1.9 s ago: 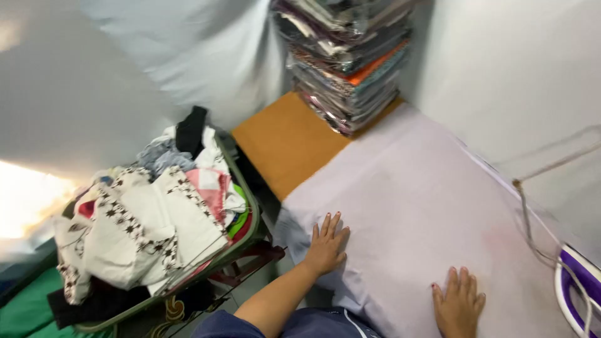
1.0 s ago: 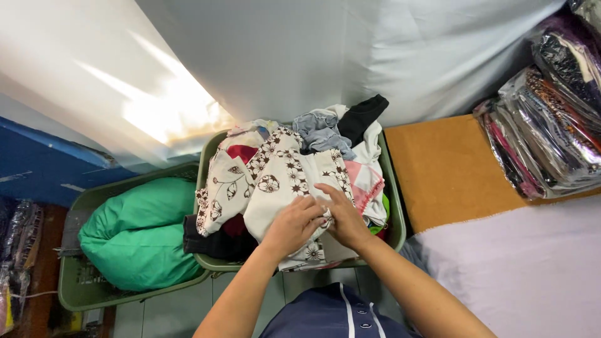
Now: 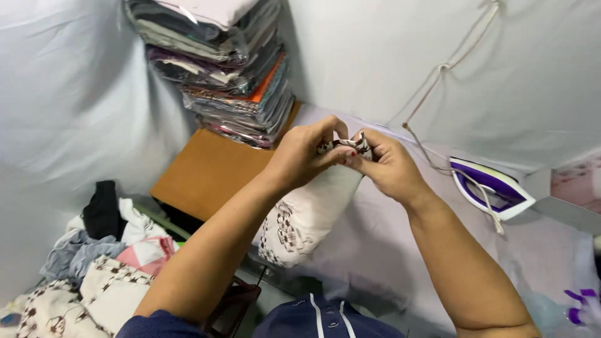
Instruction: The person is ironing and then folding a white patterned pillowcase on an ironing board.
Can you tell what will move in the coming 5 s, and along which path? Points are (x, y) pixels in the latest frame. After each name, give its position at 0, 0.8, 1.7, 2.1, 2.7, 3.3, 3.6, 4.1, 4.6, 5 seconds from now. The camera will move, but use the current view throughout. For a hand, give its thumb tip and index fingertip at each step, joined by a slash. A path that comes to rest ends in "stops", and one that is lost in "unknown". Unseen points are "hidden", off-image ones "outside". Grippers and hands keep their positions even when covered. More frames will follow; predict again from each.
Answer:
white pillowcase with brown floral border: (305, 211) (422, 165) (382, 175) (373, 210) (380, 209) (380, 199) stops
spray bottle with purple nozzle: (559, 312) (559, 312) (559, 312) (559, 312) (559, 312) (559, 312) (559, 312) (559, 312) (527, 333) (506, 309)
left hand: (352, 153)/(340, 138) (353, 104)/(352, 97) (312, 198)/(315, 196) (309, 183)/(306, 182) (340, 152)/(350, 140) (346, 199)/(343, 175) (399, 264)/(410, 239) (406, 285)/(414, 263) (400, 286)/(414, 276) (395, 288)/(409, 273)
right hand: (345, 162)/(346, 152) (526, 133)/(529, 132) (425, 247)/(426, 242) (444, 217)/(441, 215) (452, 187)/(450, 180) (417, 234)/(433, 217) (440, 291)/(447, 269) (570, 337)/outside (541, 317)/(534, 299) (512, 268)/(502, 268)

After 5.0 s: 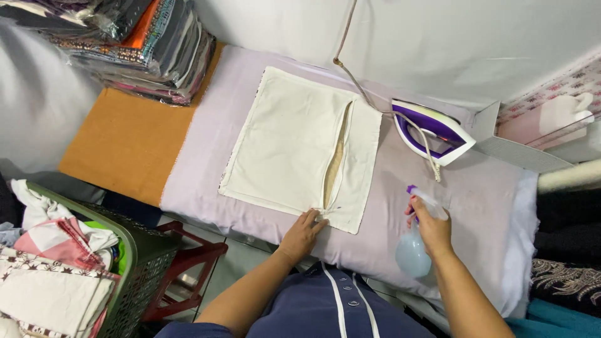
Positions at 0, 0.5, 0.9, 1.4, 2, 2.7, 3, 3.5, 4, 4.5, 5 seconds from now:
purple and white iron: (432, 133) (432, 133) (432, 133) (432, 133) (432, 133) (432, 133) (432, 133) (394, 163) (366, 137) (370, 126) (369, 137)
spray bottle with purple nozzle: (418, 239) (377, 209) (409, 233) (490, 235) (487, 239) stops
left hand: (313, 235)/(326, 219) (314, 235)/(326, 218) (315, 231)/(324, 217) (321, 226)/(325, 218) (288, 192)/(291, 170) (279, 164)/(276, 132) (301, 122)/(303, 103) (346, 92)/(351, 78) (314, 102)/(318, 85) (287, 96)/(278, 72) (333, 157)/(324, 152)
right hand: (413, 199)/(407, 201) (354, 176)/(353, 177) (394, 200)/(392, 201) (494, 216)/(510, 208) (438, 249)/(445, 247) (386, 133)/(392, 114) (401, 135)/(404, 128) (390, 129)/(405, 130) (361, 104)/(375, 107) (361, 96)/(374, 94) (357, 106)/(371, 101)

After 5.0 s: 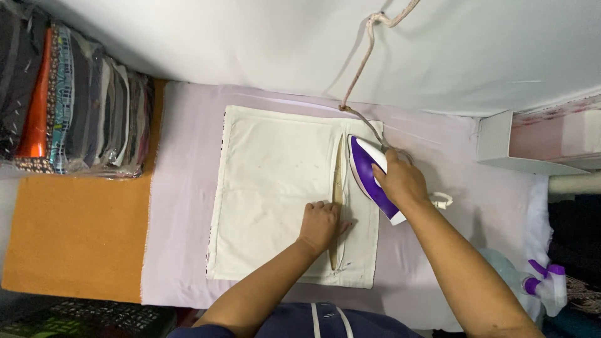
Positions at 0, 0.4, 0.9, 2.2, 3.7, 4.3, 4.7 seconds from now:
purple and white iron: (377, 178) (362, 171) (356, 201) (350, 263) (372, 251) (380, 251) (380, 251)
left hand: (346, 220)/(333, 212) (339, 214)/(332, 215) (325, 236)/(320, 235) (323, 300)/(324, 288) (325, 303)/(323, 300) (322, 301)/(324, 293) (316, 306)/(322, 293)
right hand: (371, 163)/(385, 154) (357, 161)/(372, 153) (350, 191)/(367, 182) (344, 251)/(362, 245) (366, 234)/(370, 220) (334, 299)/(334, 295) (337, 327)/(339, 324)

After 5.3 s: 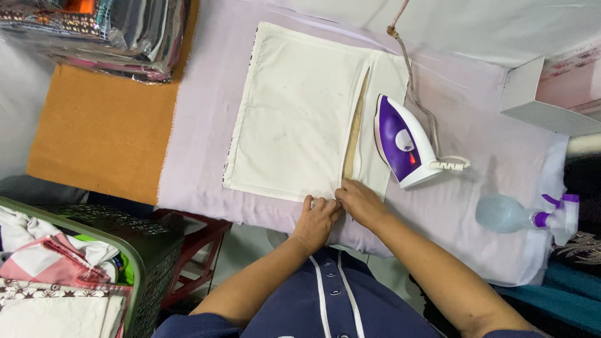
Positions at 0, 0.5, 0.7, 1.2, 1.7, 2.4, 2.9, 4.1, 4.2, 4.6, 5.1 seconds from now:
white pillowcase with brown floral border: (316, 115) (317, 119) (317, 121) (313, 127) (312, 125) (314, 123) (312, 122) (309, 121) (308, 121) (300, 128) (298, 126)
purple and white iron: (406, 143) (406, 143) (406, 143) (406, 143) (395, 135) (381, 91) (371, 147) (344, 181) (336, 187) (315, 187) (267, 192)
left hand: (330, 221)/(343, 205) (332, 222)/(343, 206) (330, 224)/(342, 208) (325, 227)/(337, 206) (352, 187)/(339, 178) (339, 181)/(334, 181) (337, 183)/(334, 184) (331, 200)/(324, 201) (326, 202)/(322, 203) (210, 185)/(194, 180) (208, 184)/(206, 185)
right hand: (343, 201)/(341, 199) (356, 146)/(357, 148) (359, 122)/(359, 124) (366, 46)/(369, 36) (394, 129)/(409, 125) (376, 85)/(386, 72) (368, 140)/(381, 128) (347, 181)/(357, 168) (341, 186)/(350, 172) (310, 197)/(319, 174) (266, 205)/(280, 186)

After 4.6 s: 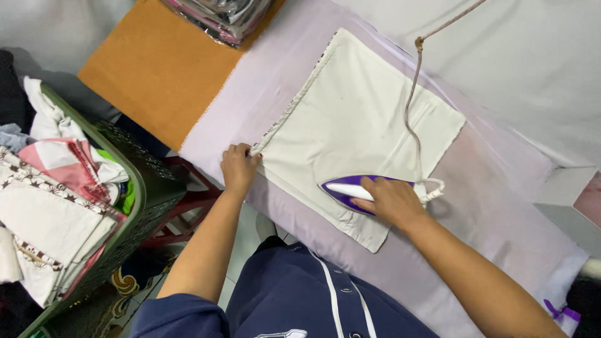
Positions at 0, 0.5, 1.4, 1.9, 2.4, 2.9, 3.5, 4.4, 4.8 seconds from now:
white pillowcase with brown floral border: (362, 139) (362, 138) (368, 150) (371, 162) (371, 149) (369, 159) stops
purple and white iron: (368, 194) (321, 180) (354, 182) (342, 127) (349, 138) (398, 123) (385, 67) (381, 97) (392, 92)
left hand: (258, 156)/(246, 145) (254, 154)/(250, 155) (292, 143)/(284, 139) (288, 144)/(286, 143) (287, 144)/(285, 141) (325, 146)/(324, 115) (325, 146)/(325, 115) (325, 144)/(327, 112) (318, 116)/(326, 101)
right hand: (352, 202)/(367, 186) (309, 193)/(328, 182) (348, 201)/(367, 193) (327, 139)/(349, 132) (327, 148)/(345, 141) (375, 136)/(398, 133) (364, 73)/(384, 76) (358, 103)/(378, 100) (367, 97)/(385, 96)

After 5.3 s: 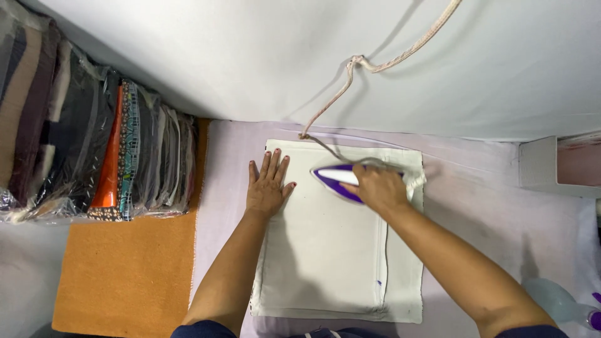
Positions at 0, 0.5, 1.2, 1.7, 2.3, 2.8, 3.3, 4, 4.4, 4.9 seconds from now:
white pillowcase with brown floral border: (340, 230) (340, 232) (327, 222) (334, 227) (336, 224) (335, 225) (338, 227) (334, 236) (333, 238) (338, 218)
purple and white iron: (357, 181) (309, 152) (288, 173) (304, 183) (300, 180) (299, 178) (301, 182) (291, 214) (287, 239) (275, 277)
left hand: (294, 182)/(287, 156) (269, 205)/(262, 187) (264, 224)/(261, 220) (267, 198)/(268, 193) (271, 173)/(271, 172) (272, 176)/(270, 177) (287, 233)/(289, 218) (262, 278)/(252, 262) (257, 291)/(257, 283) (254, 296)/(251, 288)
right hand: (341, 187)/(363, 174) (297, 154)/(316, 140) (273, 176)/(292, 161) (288, 179)/(313, 172) (287, 178)/(312, 174) (286, 177)/(311, 175) (286, 181)/(310, 175) (276, 214)/(301, 207) (272, 242)/(296, 233) (261, 284)/(281, 265)

